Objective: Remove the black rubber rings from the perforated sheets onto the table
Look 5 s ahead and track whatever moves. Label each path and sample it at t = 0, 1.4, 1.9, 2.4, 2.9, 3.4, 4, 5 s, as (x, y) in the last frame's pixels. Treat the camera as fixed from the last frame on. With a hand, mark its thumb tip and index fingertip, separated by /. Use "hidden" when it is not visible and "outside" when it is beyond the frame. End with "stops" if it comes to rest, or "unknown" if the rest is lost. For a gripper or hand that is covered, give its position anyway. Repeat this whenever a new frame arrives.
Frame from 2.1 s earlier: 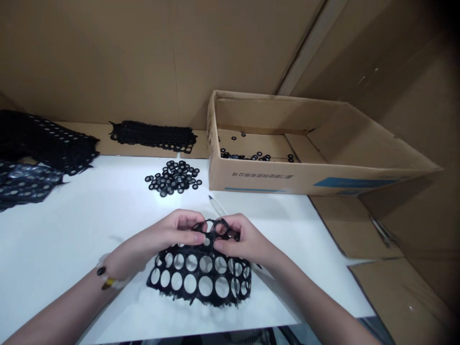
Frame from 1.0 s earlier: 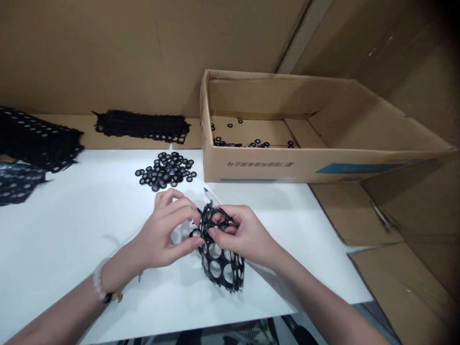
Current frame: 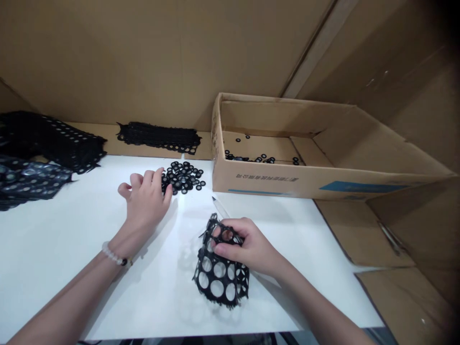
black rubber sheet with large empty holes: (221, 265) (220, 256) (216, 256) (225, 257) (214, 251) (226, 250) (226, 254) (228, 249)
small black rubber ring: hidden hidden (200, 219) (162, 183) hidden hidden hidden hidden
left hand: (168, 184)/(164, 173) (209, 231)/(201, 235) (196, 213)/(193, 229) (168, 181)/(166, 181) (206, 213)/(204, 214) (215, 234)/(205, 232) (207, 234)/(205, 239) (179, 194)/(181, 197)
right hand: (214, 249)/(217, 245) (216, 236)/(214, 237) (226, 233)/(224, 235) (224, 234)/(225, 238) (216, 237)/(225, 239) (216, 232)/(219, 233) (214, 240)/(217, 243) (227, 229)/(231, 225)

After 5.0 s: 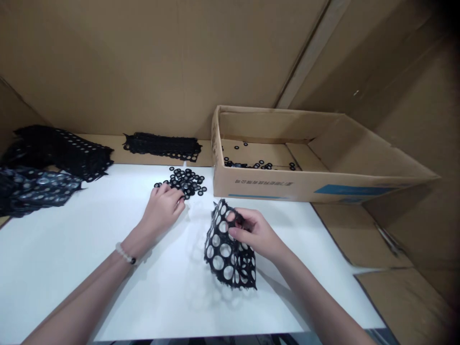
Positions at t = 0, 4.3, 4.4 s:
black perforated sheet filled with rings: hidden (136, 226) (157, 251)
left hand: (182, 199)/(183, 202) (130, 226)/(123, 243) (188, 274)/(179, 290)

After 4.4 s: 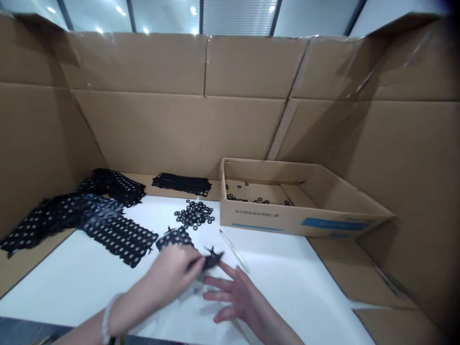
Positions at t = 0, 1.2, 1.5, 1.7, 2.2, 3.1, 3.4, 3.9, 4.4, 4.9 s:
black perforated sheet filled with rings: (185, 248) (198, 273) (193, 272) (201, 275) (194, 265) (183, 249) (182, 251) stops
white pen: (234, 250) (234, 250) (234, 234) (253, 216) (265, 234) (249, 242) (248, 241) (247, 242) (249, 243) (247, 246)
left hand: (204, 265)/(197, 279) (213, 266)/(204, 266) (201, 265)/(207, 264) (220, 271)/(221, 269) unknown
right hand: (233, 269)/(216, 265) (230, 243)/(227, 232) (240, 249)/(226, 244) (251, 250)/(241, 232) (250, 234)/(251, 242) (232, 247)/(228, 246) (232, 245)/(229, 246) (230, 246)/(227, 247) (232, 245)/(228, 247) (232, 252)/(228, 256)

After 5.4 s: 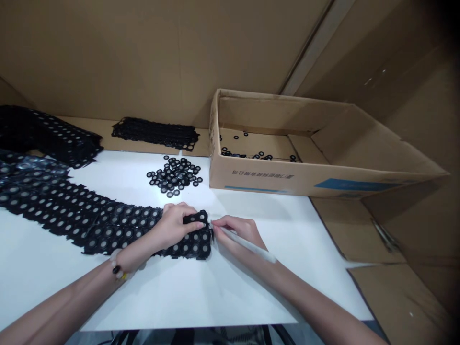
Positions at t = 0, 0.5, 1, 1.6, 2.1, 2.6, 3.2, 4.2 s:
black perforated sheet filled with rings: (149, 232) (150, 232) (152, 232) (153, 234) (151, 234) (150, 234) (152, 233) (165, 234)
white pen: (244, 242) (243, 236) (256, 224) (241, 237) (247, 236) (237, 240) (236, 241) (246, 237)
left hand: (205, 222)/(198, 228) (199, 216)/(201, 219) (199, 216)/(198, 215) (202, 219)/(199, 222) (198, 227)/(197, 219) (199, 225)/(189, 230) (198, 224)/(194, 228) (201, 219)/(201, 217)
right hand: (216, 227)/(210, 231) (220, 225)/(213, 229) (225, 219)/(223, 223) (213, 223)/(208, 222) (216, 223)/(211, 226) (211, 229)/(205, 231) (211, 226)/(206, 230) (215, 223)/(210, 222)

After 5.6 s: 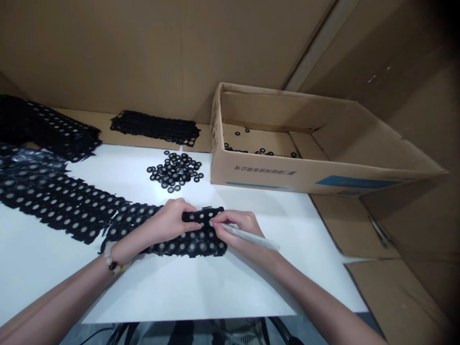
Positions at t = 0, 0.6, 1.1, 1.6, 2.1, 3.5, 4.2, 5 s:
black perforated sheet filled with rings: (165, 230) (165, 229) (174, 227) (176, 229) (179, 229) (178, 230) (186, 234) (186, 235)
white pen: (245, 236) (240, 239) (257, 231) (249, 230) (246, 235) (245, 235) (247, 236) (248, 239)
left hand: (203, 224)/(199, 224) (203, 221)/(196, 225) (199, 213)/(202, 214) (203, 214)/(204, 215) (205, 215)/(206, 215) (199, 214)/(196, 217) (205, 217)/(204, 218) (201, 225)/(194, 226)
right hand: (219, 225)/(214, 228) (214, 224)/(209, 227) (222, 218)/(218, 220) (219, 217)/(214, 217) (217, 216)/(212, 219) (218, 221)/(213, 223) stops

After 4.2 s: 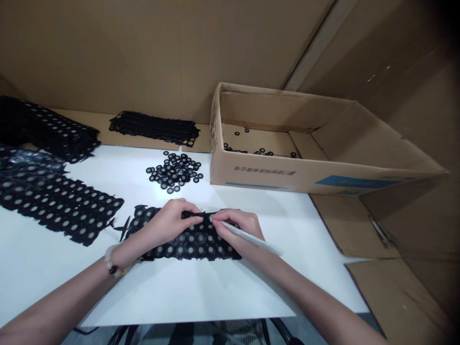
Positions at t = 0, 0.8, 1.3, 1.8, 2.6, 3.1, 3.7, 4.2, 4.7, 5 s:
left hand: (204, 218)/(204, 219) (200, 226)/(193, 227) (201, 220)/(195, 224) (201, 221)/(194, 225) (201, 217)/(199, 218) (202, 218)/(201, 219) (201, 223)/(194, 226) (203, 223)/(196, 226) (198, 215)/(193, 220) (202, 219)/(196, 222)

